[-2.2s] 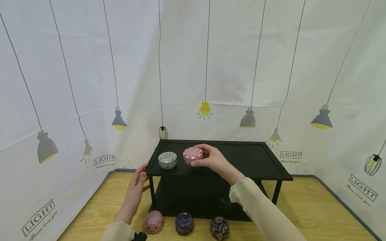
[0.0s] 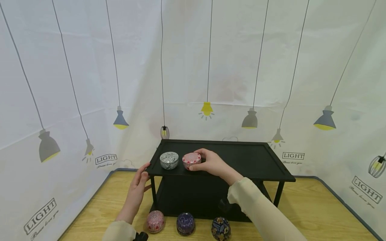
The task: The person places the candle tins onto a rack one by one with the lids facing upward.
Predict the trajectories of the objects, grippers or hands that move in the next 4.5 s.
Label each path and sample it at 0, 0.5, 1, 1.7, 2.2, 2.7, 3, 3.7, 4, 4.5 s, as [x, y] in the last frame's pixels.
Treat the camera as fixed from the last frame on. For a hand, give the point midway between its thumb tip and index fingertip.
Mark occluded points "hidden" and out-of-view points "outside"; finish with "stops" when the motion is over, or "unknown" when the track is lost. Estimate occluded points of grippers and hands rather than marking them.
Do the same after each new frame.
right hand: [192, 158] [192, 158] [192, 158] [193, 158] [198, 156] [205, 161] [210, 164] [217, 178] [217, 186] [217, 201]

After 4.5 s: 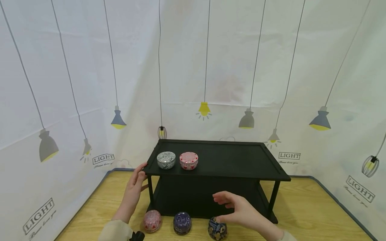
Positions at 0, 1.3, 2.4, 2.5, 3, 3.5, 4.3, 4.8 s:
navy and gold floral candle tin: [218, 229] [217, 228] [217, 228] [217, 228] [217, 227] [217, 222] [219, 219] [217, 216]
right hand: [213, 200] [214, 216] [213, 219] [213, 220] [214, 218] [213, 214] [216, 210] [214, 208]

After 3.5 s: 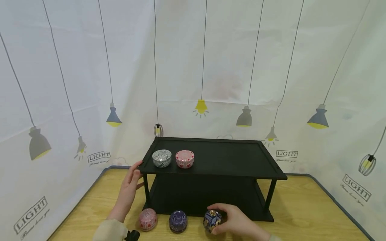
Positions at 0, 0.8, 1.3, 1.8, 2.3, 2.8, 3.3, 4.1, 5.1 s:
navy and gold floral candle tin: [213, 221] [215, 218] [212, 215] [211, 213] [211, 212] [211, 212] [211, 210] [210, 209] [209, 206]
right hand: [209, 213] [212, 209] [210, 207] [210, 205] [210, 205] [210, 203] [209, 204] [209, 202] [208, 199]

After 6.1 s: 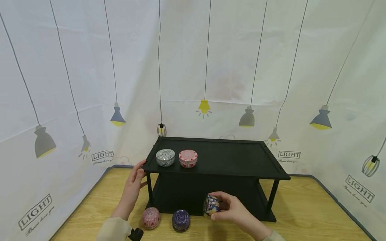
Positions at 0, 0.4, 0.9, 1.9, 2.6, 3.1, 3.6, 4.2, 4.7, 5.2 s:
navy and gold floral candle tin: [212, 206] [212, 205] [211, 205] [211, 205] [211, 204] [211, 202] [212, 199] [212, 193] [213, 189] [213, 185]
right hand: [209, 199] [210, 198] [210, 197] [209, 197] [210, 195] [210, 193] [211, 190] [211, 186] [211, 182] [210, 179]

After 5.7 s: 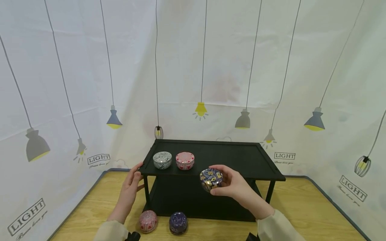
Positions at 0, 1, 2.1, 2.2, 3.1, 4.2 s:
navy and gold floral candle tin: [211, 180] [210, 165] [211, 154] [211, 153] [209, 155] [208, 160]
right hand: [209, 174] [208, 161] [208, 151] [208, 151] [208, 152] [206, 156]

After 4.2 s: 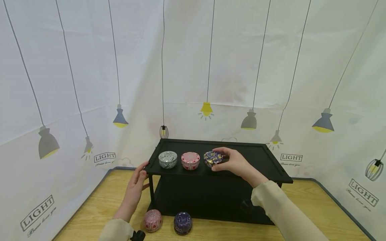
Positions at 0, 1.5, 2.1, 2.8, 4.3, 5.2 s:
right hand: [212, 156] [213, 159] [214, 157] [223, 157] [213, 188] [197, 201]

